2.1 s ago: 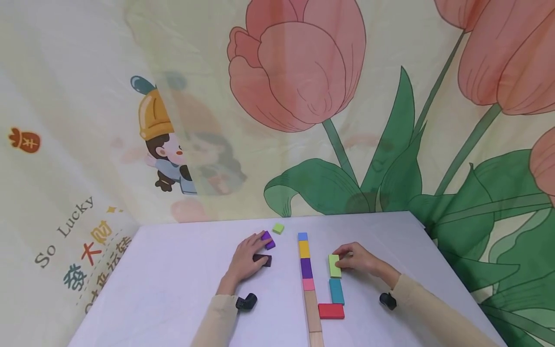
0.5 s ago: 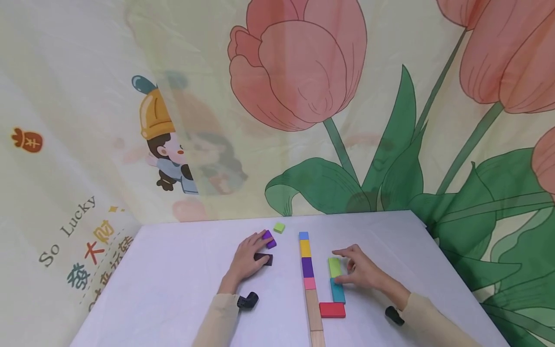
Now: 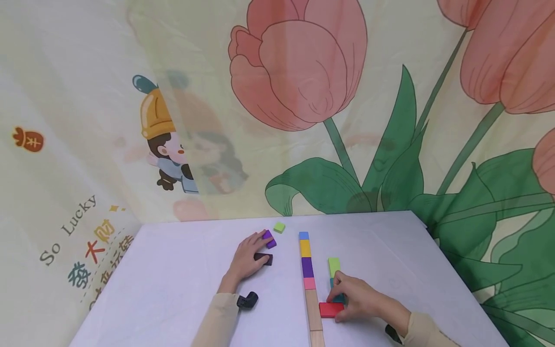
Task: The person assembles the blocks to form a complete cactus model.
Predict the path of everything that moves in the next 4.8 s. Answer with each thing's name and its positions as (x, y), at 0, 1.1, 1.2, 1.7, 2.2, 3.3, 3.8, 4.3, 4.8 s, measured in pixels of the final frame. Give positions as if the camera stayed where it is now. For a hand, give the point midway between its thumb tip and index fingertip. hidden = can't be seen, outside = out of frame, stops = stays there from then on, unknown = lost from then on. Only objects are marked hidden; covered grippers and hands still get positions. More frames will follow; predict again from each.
dark brown block: (265, 259) (265, 259) (265, 259) (265, 259) (265, 259) (265, 259) (265, 259) (270, 264) (290, 283)
left hand: (268, 248) (269, 249) (268, 249) (269, 248) (268, 248) (268, 248) (264, 251) (269, 268) (288, 286)
right hand: (328, 314) (334, 292) stops

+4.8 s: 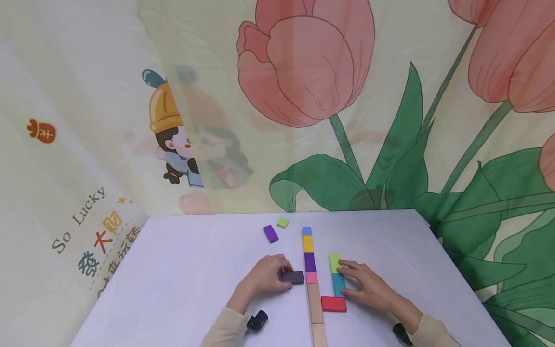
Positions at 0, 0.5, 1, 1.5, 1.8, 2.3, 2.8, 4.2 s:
purple rectangular block: (271, 233) (271, 233) (271, 233) (271, 233) (271, 233) (280, 246) (285, 258) (285, 260)
left hand: (290, 280) (294, 278) (294, 278) (280, 245) (269, 233) (277, 240) (284, 253) (283, 220)

